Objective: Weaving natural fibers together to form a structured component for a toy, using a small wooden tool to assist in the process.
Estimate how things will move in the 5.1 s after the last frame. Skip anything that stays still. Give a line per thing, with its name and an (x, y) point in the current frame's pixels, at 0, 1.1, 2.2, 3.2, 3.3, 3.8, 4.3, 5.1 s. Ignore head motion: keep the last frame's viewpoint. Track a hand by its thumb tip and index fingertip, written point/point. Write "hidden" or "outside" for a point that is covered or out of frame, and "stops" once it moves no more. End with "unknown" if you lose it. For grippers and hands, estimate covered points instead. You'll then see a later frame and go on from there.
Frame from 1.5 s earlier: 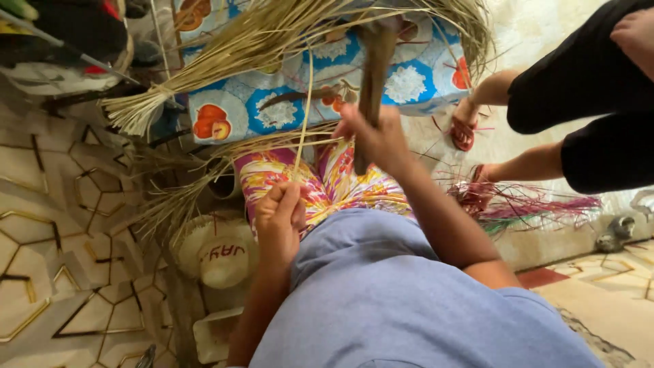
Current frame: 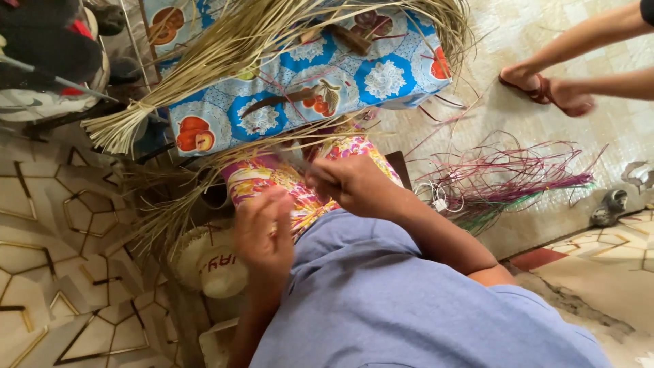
long flat dark wooden tool: (307, 167) (312, 163) (426, 41) (380, 150) (406, 102) (323, 139) (314, 135) (316, 135)
pale dried fiber strip: (293, 186) (319, 193) (275, 286) (340, 191) (339, 185) (311, 203) (323, 195) (319, 194)
left hand: (291, 204)/(292, 197) (318, 194)/(319, 197) (272, 244)/(273, 255) (323, 213)/(326, 220) (317, 228)/(319, 234) (303, 217)/(304, 218) (314, 204)/(316, 211) (320, 194)/(314, 184)
right hand: (312, 187)/(314, 187) (302, 184)/(326, 188) (405, 42)/(422, 70) (331, 156)/(351, 159) (365, 109)/(381, 121) (303, 167)/(327, 173) (299, 151)/(325, 162) (304, 159)/(331, 175)

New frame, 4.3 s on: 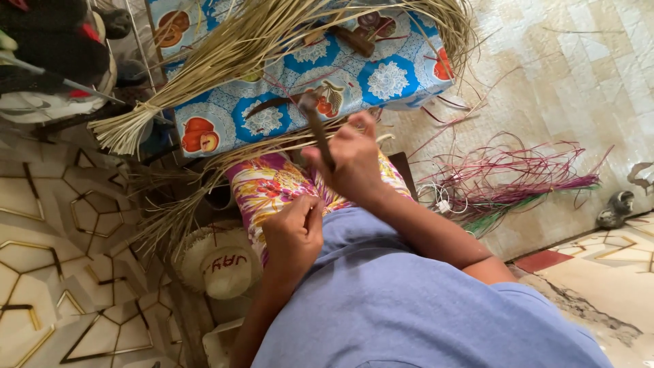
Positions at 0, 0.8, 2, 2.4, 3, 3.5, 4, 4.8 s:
long flat dark wooden tool: (319, 135) (320, 135) (404, 59) (375, 227) (369, 194) (443, 69) (317, 162) (352, 112)
pale dried fiber strip: (327, 194) (323, 193) (291, 236) (306, 212) (339, 148) (328, 198) (338, 151) (314, 180)
left hand: (318, 203)/(320, 210) (324, 194)/(318, 184) (280, 249)/(275, 262) (302, 209)/(308, 219) (325, 209)/(333, 217) (285, 248)/(282, 261) (321, 208)/(319, 213) (269, 202)/(266, 196)
right hand: (304, 150)/(329, 161) (309, 159)/(335, 175) (384, 68)/(415, 95) (325, 234)/(298, 214) (323, 177)/(340, 185) (410, 66)/(404, 96) (303, 178)/(328, 195) (335, 128)/(357, 148)

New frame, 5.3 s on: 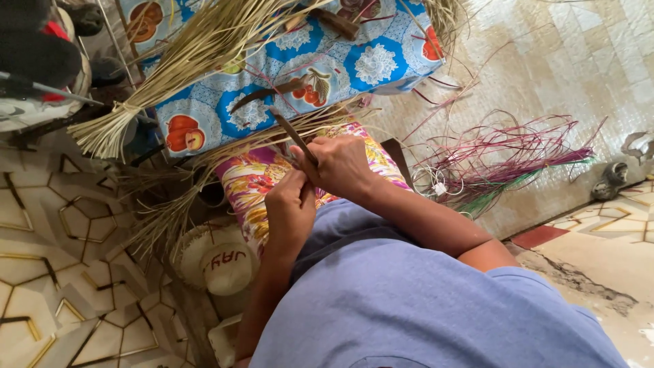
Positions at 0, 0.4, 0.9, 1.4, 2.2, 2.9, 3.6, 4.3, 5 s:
long flat dark wooden tool: (295, 140) (359, 69) (348, 194) (369, 152) (295, 153) (389, 56) (297, 116) (379, 50) (355, 233)
pale dried fiber strip: (310, 172) (335, 172) (319, 127) (332, 181) (302, 191) (319, 176) (318, 168) (320, 198) (317, 208)
left hand: (312, 178)/(318, 181) (301, 223)/(301, 232) (280, 204)/(283, 206) (323, 204)/(328, 209) (306, 196)/(303, 201) (258, 229)/(263, 229) (322, 185)/(321, 193) (291, 248)/(288, 265) (312, 217)/(324, 212)
right hand: (294, 152)/(317, 165) (344, 96)/(367, 112) (310, 196)/(304, 194) (324, 151)/(340, 158) (289, 176)/(318, 191) (372, 79)/(393, 108) (303, 133)/(325, 148) (367, 50)/(378, 83) (307, 224)/(305, 208)

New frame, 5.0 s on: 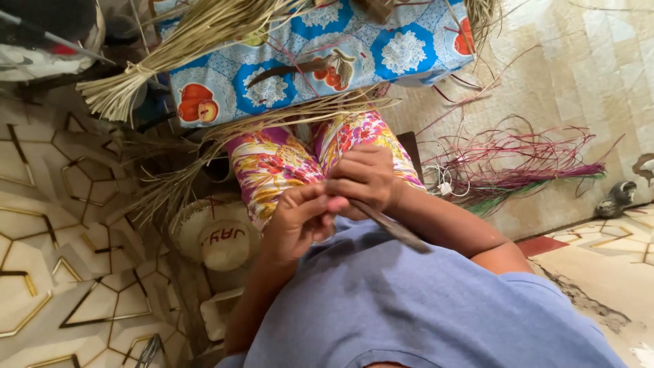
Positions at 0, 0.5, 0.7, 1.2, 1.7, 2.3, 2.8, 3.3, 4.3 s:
long flat dark wooden tool: (388, 225) (521, 66) (564, 40) (321, 154) (405, 47) (370, 38) (362, 55) stops
pale dried fiber strip: (335, 194) (370, 159) (298, 220) (345, 125) (344, 174) (244, 104) (223, 91) (208, 181) (289, 160)
left hand: (327, 203)/(339, 199) (310, 239)/(306, 252) (270, 251)/(268, 259) (327, 193)/(324, 205) (307, 222)/(302, 235) (256, 192)/(263, 189) (286, 162)/(281, 155) (55, 210)/(53, 185) (157, 163)/(163, 160)
right hand: (327, 209)/(324, 193) (459, 48)/(446, 78) (560, 12)/(518, 45) (306, 168)/(328, 178) (384, 58)/(396, 96) (362, 56)/(391, 66) (293, 189)/(276, 180) (332, 167)/(329, 178) (427, 174)/(445, 181)

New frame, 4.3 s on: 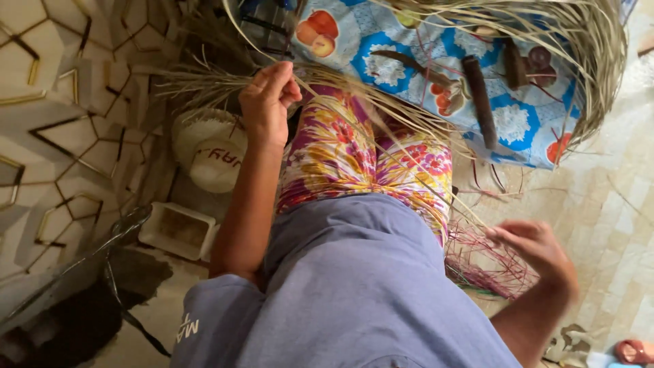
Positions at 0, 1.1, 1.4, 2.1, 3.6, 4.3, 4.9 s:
pale dried fiber strip: (393, 145) (423, 147) (384, 148) (392, 90) (429, 144) (426, 149) (407, 116)
left hand: (288, 66)/(290, 67) (436, 181)/(429, 183) (318, 74)/(320, 82) (431, 139)/(426, 141) (429, 119)/(425, 116) (431, 125)/(427, 121) (317, 42)/(317, 36)
right hand: (487, 234)/(495, 249) (413, 203)/(414, 211) (480, 229)/(485, 248) (421, 151)/(421, 160) (423, 171)/(426, 174) (428, 161)/(425, 160) (465, 174)/(461, 179)

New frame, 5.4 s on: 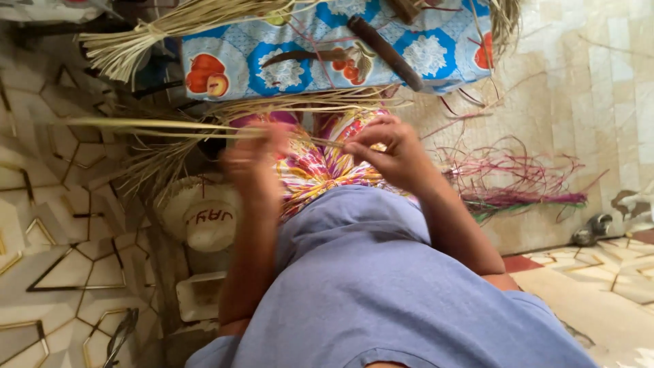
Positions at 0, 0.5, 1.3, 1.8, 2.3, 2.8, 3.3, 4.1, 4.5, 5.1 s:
long flat dark wooden tool: (386, 53) (386, 53) (386, 53) (386, 53) (386, 53) (386, 53) (386, 53) (386, 53) (386, 53) (389, 32)
pale dried fiber strip: (220, 131) (253, 138) (330, 122) hidden hidden hidden hidden hidden hidden hidden
pale dried fiber strip: hidden hidden hidden hidden outside outside (396, 27) (323, 104) (333, 86) (355, 36)
left hand: (286, 129)/(292, 129) (161, 133)/(172, 136) (230, 124)/(249, 141) (263, 137)/(271, 144) (271, 148)/(277, 156) (267, 150)/(275, 163) (307, 158)/(308, 149) (286, 121)/(278, 95) (299, 94)/(300, 96) (293, 98)/(295, 93)
right hand: (344, 148)/(345, 150) (401, 138)/(401, 141) (420, 114)/(423, 127) (383, 49)/(382, 48) outside outside (355, 73)/(346, 73) (348, 80)/(340, 89) (376, 62)/(369, 66) (395, 50)/(395, 50)

